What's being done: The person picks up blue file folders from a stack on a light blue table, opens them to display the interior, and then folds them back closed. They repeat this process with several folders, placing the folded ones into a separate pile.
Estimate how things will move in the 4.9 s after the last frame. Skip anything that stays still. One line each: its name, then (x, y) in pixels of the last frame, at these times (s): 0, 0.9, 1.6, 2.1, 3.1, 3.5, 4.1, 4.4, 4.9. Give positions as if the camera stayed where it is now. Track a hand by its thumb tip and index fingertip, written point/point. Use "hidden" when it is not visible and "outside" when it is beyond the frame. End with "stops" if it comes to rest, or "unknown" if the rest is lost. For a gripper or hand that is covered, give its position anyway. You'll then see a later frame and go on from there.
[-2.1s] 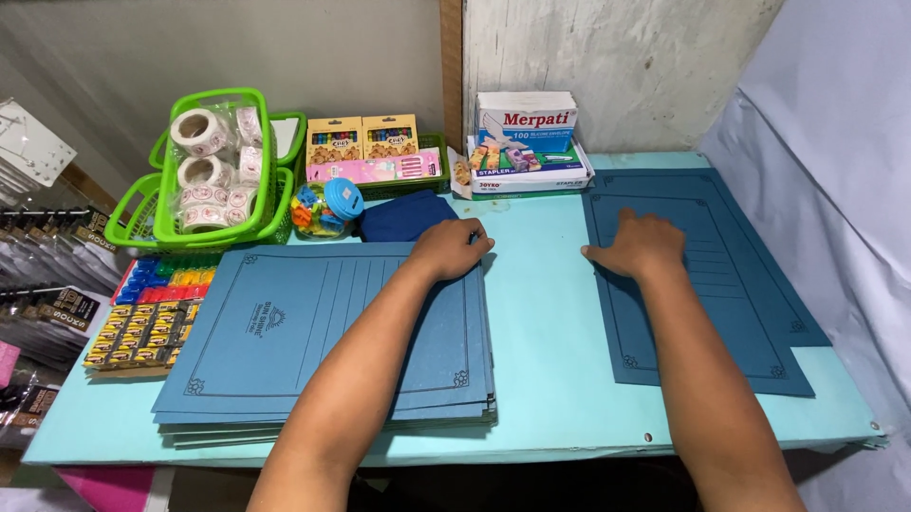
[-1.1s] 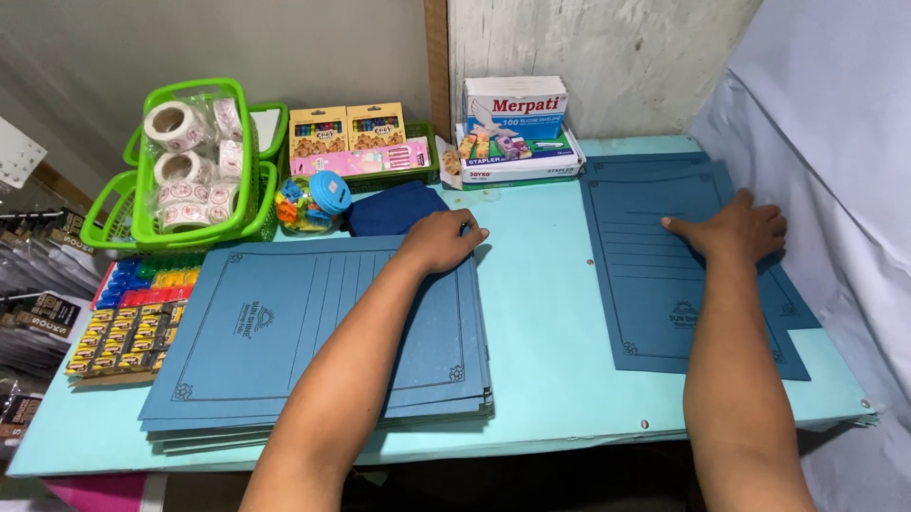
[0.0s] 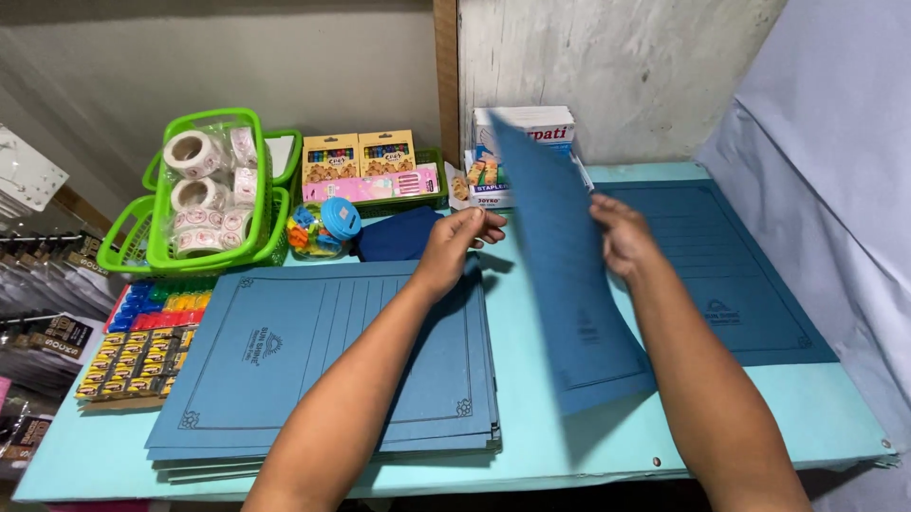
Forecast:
blue paper file folder: (567, 263) (541, 272) (542, 264) (543, 234) (466, 283) (471, 297) (465, 295) (466, 294) (493, 279)
left hand: (477, 212)/(498, 225) (469, 215)/(485, 230) (467, 218)/(477, 224) (442, 209)/(456, 212) (285, 153)/(329, 129) (307, 154)/(340, 133) (148, 89)/(184, 59) (523, 410)/(537, 355) (502, 426)/(514, 407)
right hand: (595, 203)/(592, 193) (592, 210)/(584, 199) (596, 203)/(604, 171) (658, 177)/(602, 190) (566, 230)/(572, 201) (566, 237)/(584, 200) (578, 216)/(587, 227) (591, 208)/(604, 233) (657, 174)/(658, 211)

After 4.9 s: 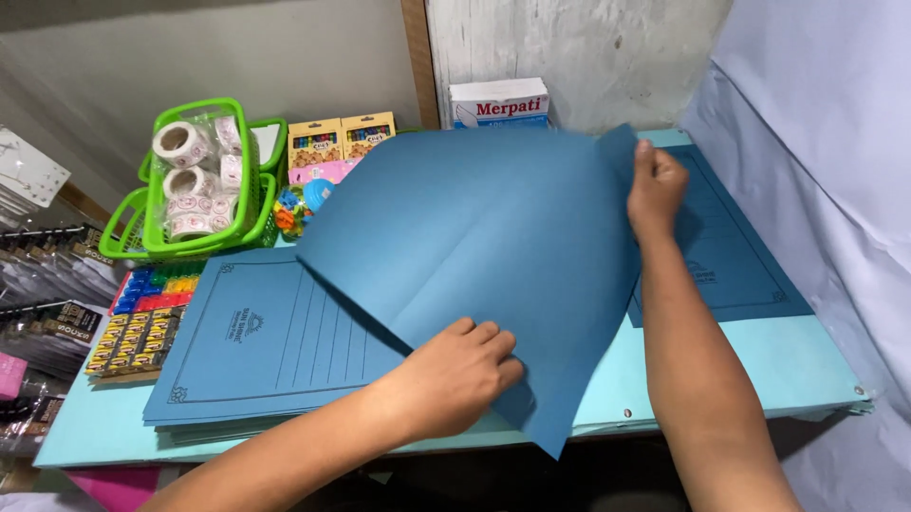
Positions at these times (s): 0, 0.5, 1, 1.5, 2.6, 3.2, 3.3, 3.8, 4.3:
blue paper file folder: (477, 256) (517, 200) (502, 169) (498, 212) (482, 203) (480, 202) (480, 198) (500, 182) (482, 189)
left hand: (486, 395)/(497, 376) (461, 305)/(466, 293) (365, 226)/(370, 227) (400, 240)/(430, 223) (400, 253)/(426, 225) (396, 253)/(425, 224) (394, 252)/(424, 220) (395, 246)/(429, 207) (395, 246)/(421, 207)
right hand: (639, 142)/(643, 179) (698, 135)/(679, 173) (668, 144)/(661, 178) (603, 168)/(598, 159) (481, 347)/(482, 323) (486, 349)/(472, 308) (492, 342)/(474, 301) (518, 267)/(514, 248) (530, 304)/(530, 297)

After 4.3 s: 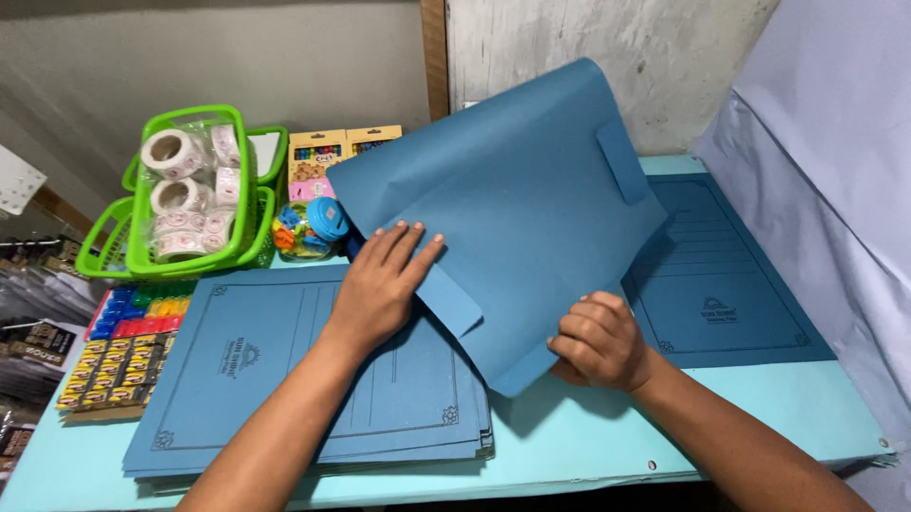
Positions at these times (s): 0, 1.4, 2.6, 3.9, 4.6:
blue paper file folder: (505, 220) (514, 215) (604, 37) (486, 273) (588, 178)
left hand: (408, 276)/(439, 237) (396, 275)/(436, 237) (357, 142)/(344, 129) (366, 186)/(373, 192) (426, 227)/(448, 208)
right hand: (551, 345)/(553, 339) (622, 241)/(634, 242) (776, 89)/(841, 64) (570, 326)/(546, 268) (659, 236)/(643, 206)

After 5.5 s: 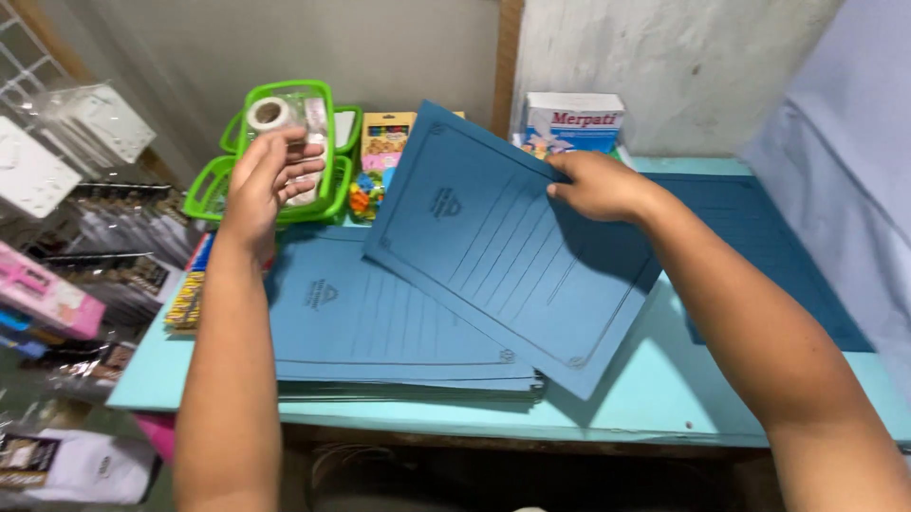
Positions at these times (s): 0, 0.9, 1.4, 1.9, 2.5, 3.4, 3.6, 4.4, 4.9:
blue paper file folder: (512, 249) (397, 291) (381, 280) stops
blue paper file folder: (762, 249) (762, 249) (762, 249) (762, 249) (762, 249) (727, 263) (726, 261) (715, 243) (746, 113)
left hand: (276, 139)/(302, 133) (257, 173)/(271, 161) (392, 207)/(393, 192) (553, 215)/(538, 201) (538, 205)/(526, 207) (542, 205)/(531, 207) (540, 204)/(531, 206) (538, 203)/(529, 205) (522, 170)/(523, 174)
right hand: (549, 194)/(545, 179) (423, 241)/(410, 219) (424, 225)/(420, 205) (621, 238)/(663, 220) (626, 243)/(667, 218) (713, 248)/(775, 250) (707, 254)/(778, 246) (781, 227)/(799, 223) (808, 179)/(820, 178)

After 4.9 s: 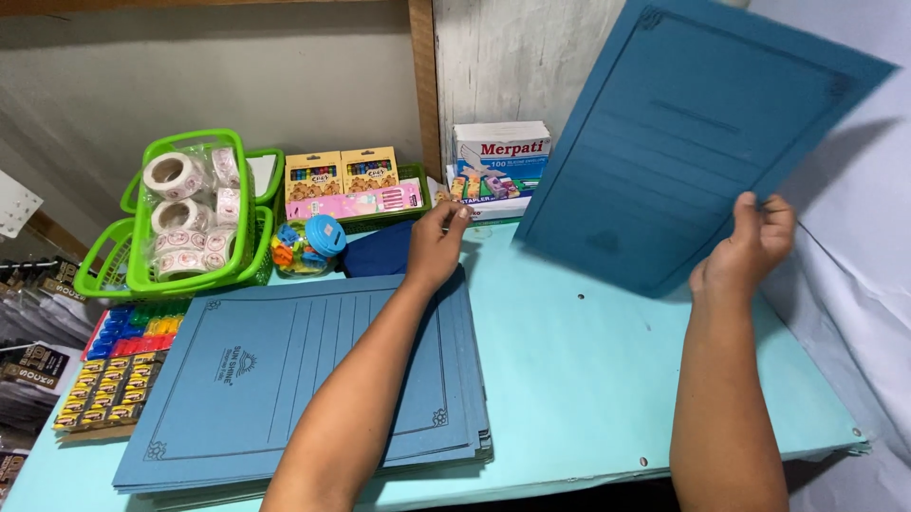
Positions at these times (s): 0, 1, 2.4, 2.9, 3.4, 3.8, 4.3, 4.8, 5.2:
blue paper file folder: (683, 149) (542, 261) (559, 253) (562, 255) (582, 249) (558, 246) (507, 226) (629, 355) (588, 311)
left hand: (467, 210)/(469, 213) (475, 219)/(502, 224) (491, 227)/(512, 246) (491, 236)/(498, 245) (492, 240)/(499, 248) (512, 259)/(515, 254) (493, 235)/(498, 228) (448, 209)/(458, 200) (483, 245)/(477, 222)
right hand: (746, 198)/(757, 198) (602, 242)/(584, 236) (621, 232)/(600, 223) (629, 228)/(605, 217) (695, 214)/(660, 226) (607, 216)/(582, 215) (668, 203)/(660, 211) (658, 165)/(656, 166) (552, 150)/(549, 144)

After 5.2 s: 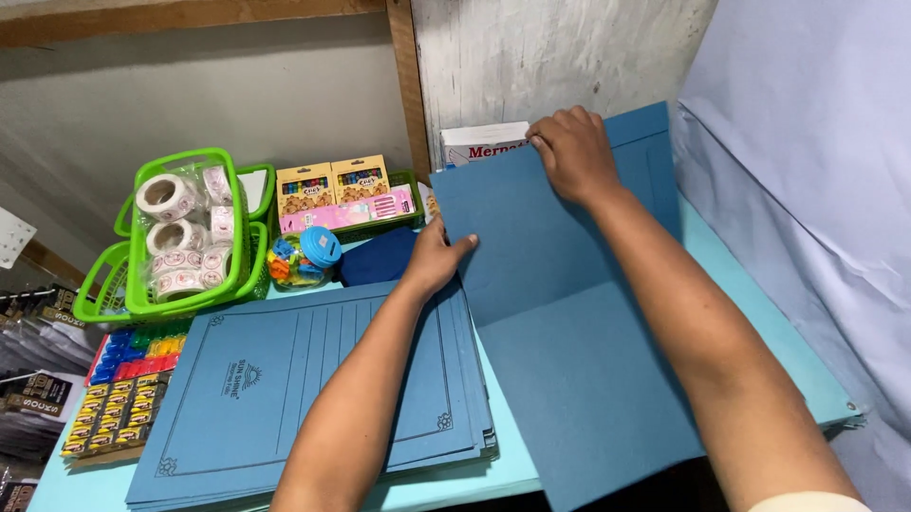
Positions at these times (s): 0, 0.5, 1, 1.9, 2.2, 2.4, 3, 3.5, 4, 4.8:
blue paper file folder: (576, 292) (559, 274) (565, 275) (571, 270) (571, 271) (586, 288) (631, 280) (606, 289) (596, 273) (628, 170)
left hand: (475, 237)/(467, 215) (466, 224)/(456, 190) (492, 227)/(433, 197) (465, 212)/(468, 188) (474, 220)/(461, 192) (496, 245)/(518, 220) (597, 332)/(594, 303) (552, 303)/(531, 243) (544, 250)/(534, 228) (471, 238)/(453, 205)
right hand: (535, 142)/(532, 136) (632, 184)/(663, 165) (620, 180)/(648, 173) (683, 186)/(669, 188) (660, 180)/(659, 182) (711, 168)/(706, 168) (745, 174)/(750, 169) (676, 239)/(697, 229) (698, 226)/(705, 222) (680, 213)/(684, 208)

